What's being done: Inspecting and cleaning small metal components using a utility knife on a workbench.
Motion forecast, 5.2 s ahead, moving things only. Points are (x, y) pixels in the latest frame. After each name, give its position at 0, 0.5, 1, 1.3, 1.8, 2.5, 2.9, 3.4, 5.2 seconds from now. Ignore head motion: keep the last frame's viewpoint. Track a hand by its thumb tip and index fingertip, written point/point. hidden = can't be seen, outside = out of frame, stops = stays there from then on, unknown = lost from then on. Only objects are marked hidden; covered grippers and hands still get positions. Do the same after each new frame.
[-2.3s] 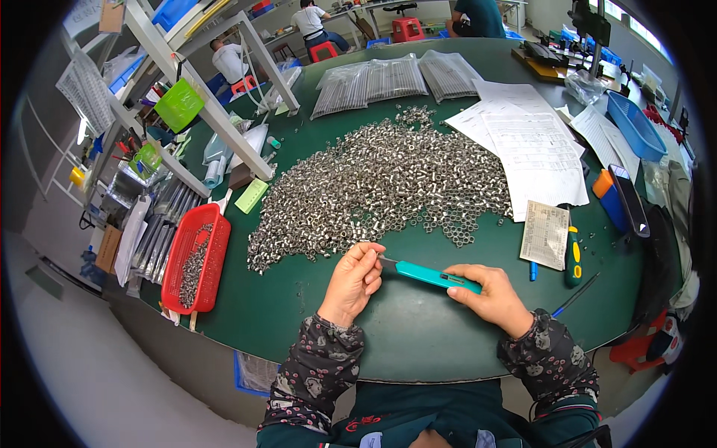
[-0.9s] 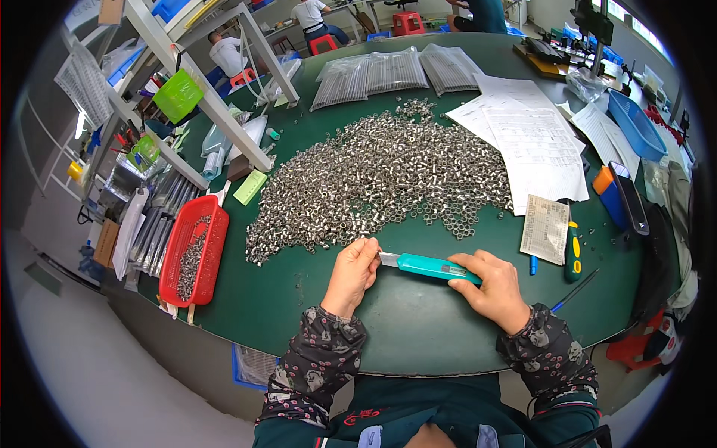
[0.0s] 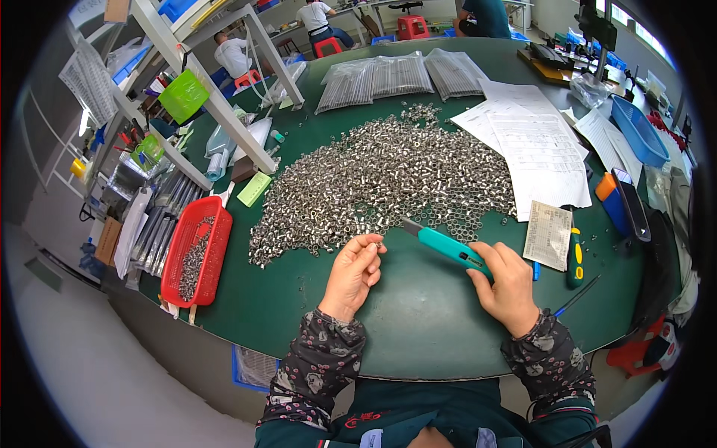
teal utility knife: (449, 248) (438, 271) (438, 274) (438, 271) (438, 270) (438, 269) (444, 260) (451, 262) (439, 269)
left hand: (372, 241)/(378, 239) (374, 246)/(378, 240) (378, 251)/(385, 248) (379, 249)/(386, 249) (379, 250)/(388, 251) (376, 246)/(387, 253) (376, 245)/(388, 257) (372, 243)/(382, 243) (376, 246)/(382, 242)
right hand: (476, 272)/(477, 251) (457, 288)/(458, 276) (459, 288)/(459, 280) (459, 286)/(460, 273) (461, 286)/(464, 268) (461, 286)/(464, 268) (464, 278)/(468, 260) (471, 279)/(477, 263) (459, 287)/(463, 271)

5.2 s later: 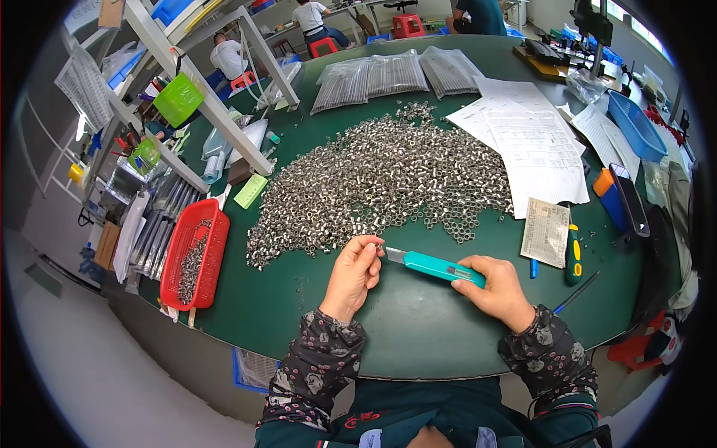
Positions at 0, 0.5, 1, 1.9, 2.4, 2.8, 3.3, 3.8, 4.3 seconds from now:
teal utility knife: (437, 268) (438, 270) (436, 271) (445, 254) (438, 266) (436, 270) (434, 269) (458, 239) (463, 231)
left hand: (374, 246)/(379, 241) (378, 248)/(382, 243) (382, 251)/(385, 247) (377, 248)/(381, 244) (377, 248)/(378, 239) (380, 251)/(382, 243) (380, 250)/(383, 244) (375, 245)/(378, 242) (424, 229)/(419, 222)
right hand: (457, 286)/(461, 270) (456, 286)/(462, 274) (455, 288)/(461, 275) (461, 278)/(469, 265) (455, 284)/(462, 272) (454, 289)/(461, 277) (456, 286)/(464, 271) (472, 267)/(479, 256) (477, 260)/(483, 248)

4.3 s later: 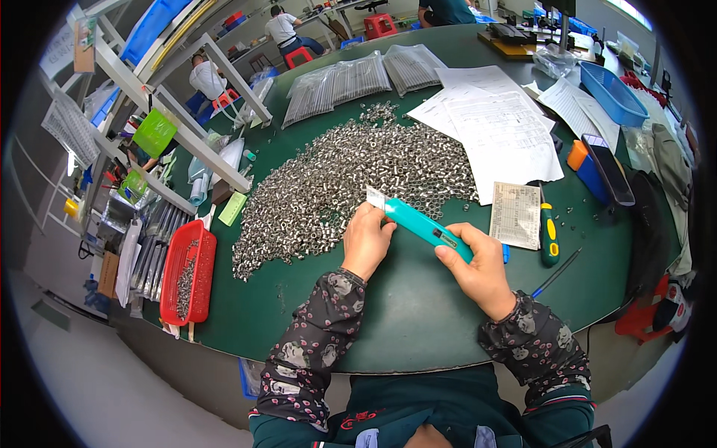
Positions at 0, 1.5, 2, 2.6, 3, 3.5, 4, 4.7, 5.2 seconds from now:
teal utility knife: (421, 224) (402, 268) (401, 270) (402, 270) (402, 270) (404, 269) (406, 269) (407, 259) (402, 265)
small metal ring: hidden (351, 253) (351, 256) (350, 259) (350, 261) (351, 266) (354, 270) (346, 252) (348, 252)
left hand: (392, 226)/(386, 220) (348, 253)/(350, 248) (343, 251)/(351, 251) (342, 249)/(352, 256) (344, 249)/(353, 260) (345, 252)/(354, 265) (350, 257)/(357, 273) (341, 250)/(346, 249) (341, 249)/(346, 245)
right hand: (438, 251)/(445, 238) (422, 282)/(427, 274) (421, 282)/(424, 275) (422, 282)/(427, 272) (423, 282)/(428, 271) (425, 281)/(431, 268) (431, 277)/(437, 261) (427, 277)/(433, 259) (422, 280)/(426, 267)

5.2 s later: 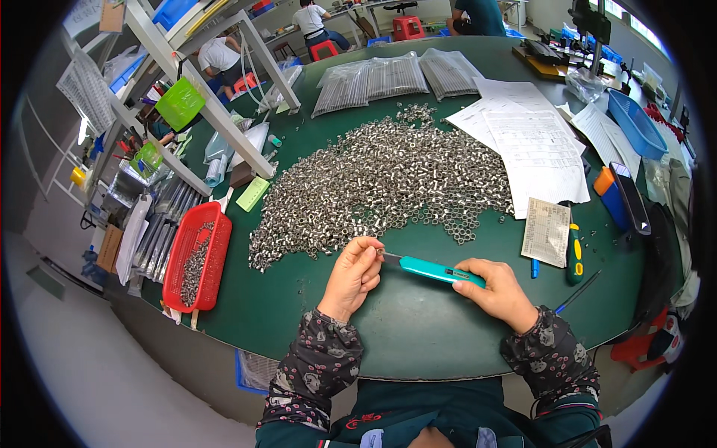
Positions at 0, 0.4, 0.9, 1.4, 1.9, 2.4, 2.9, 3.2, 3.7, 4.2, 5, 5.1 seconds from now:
teal utility knife: (435, 271) (433, 274) (434, 271) (448, 261) (441, 261) (434, 274) (440, 261) (439, 265) (438, 270) stops
right hand: (455, 288)/(458, 275) (455, 288)/(456, 276) (457, 286)/(464, 269) (471, 277)/(475, 258) (462, 282)/(469, 262) (454, 291)/(458, 277) (461, 281)/(469, 261) (459, 284)/(465, 265) (457, 288)/(462, 272) (458, 288)/(464, 272) (457, 289)/(462, 275) (459, 286)/(466, 268)

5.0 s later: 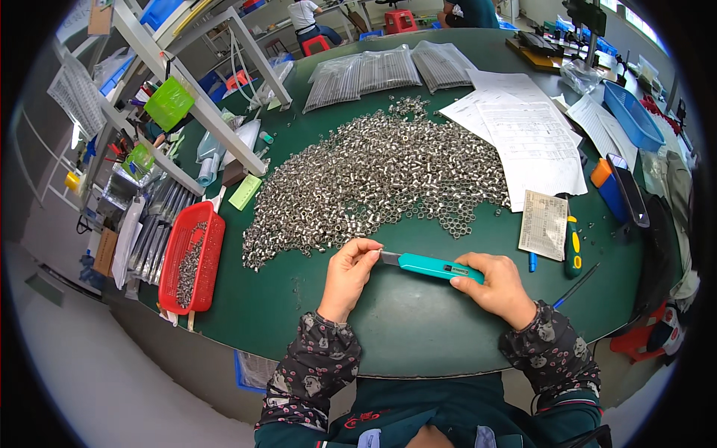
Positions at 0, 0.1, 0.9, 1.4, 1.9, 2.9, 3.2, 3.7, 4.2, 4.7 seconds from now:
teal utility knife: (434, 267) (431, 265) (433, 267) (443, 244) (454, 232) (463, 216) (438, 253) (432, 265) stops
small metal ring: hidden hidden hidden hidden hidden (419, 244) (374, 243) stops
left hand: (376, 252)/(379, 246) (374, 250)/(377, 245) (372, 248)/(375, 241) (366, 249)/(374, 242) (369, 246)/(372, 247) (416, 241)/(415, 239) (369, 245)/(377, 242) stops
right hand: (454, 285)/(459, 269) (456, 281)/(463, 263) (455, 284)/(457, 269) (466, 268)/(472, 247) (473, 258)/(481, 239) (476, 248)/(483, 232) (458, 275)/(462, 257) (454, 283)/(455, 268) (452, 286)/(452, 273) (452, 286)/(458, 269)

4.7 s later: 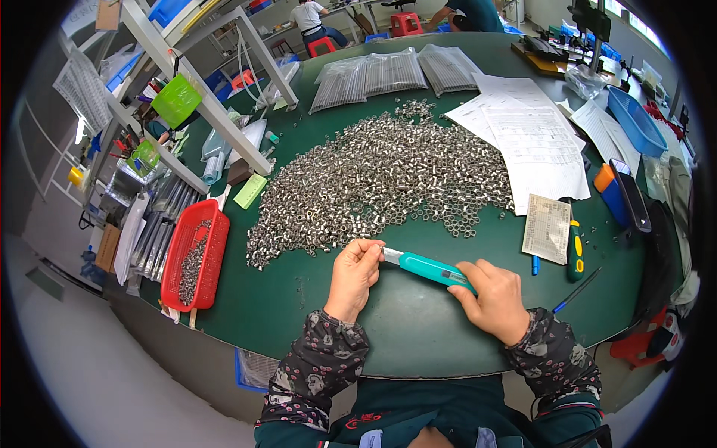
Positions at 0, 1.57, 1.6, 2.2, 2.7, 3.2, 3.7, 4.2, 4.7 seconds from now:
teal utility knife: (432, 270) (443, 257) (441, 259) (437, 263) (437, 267) (436, 266) (435, 271) (435, 269) (436, 264)
right hand: (455, 288)/(461, 271) (465, 279)/(471, 258) (464, 279)/(470, 258) (460, 282)/(463, 266) (460, 286)/(462, 270) (458, 284)/(460, 269) (458, 286)/(460, 272) (457, 287)/(462, 270) (459, 282)/(464, 265)

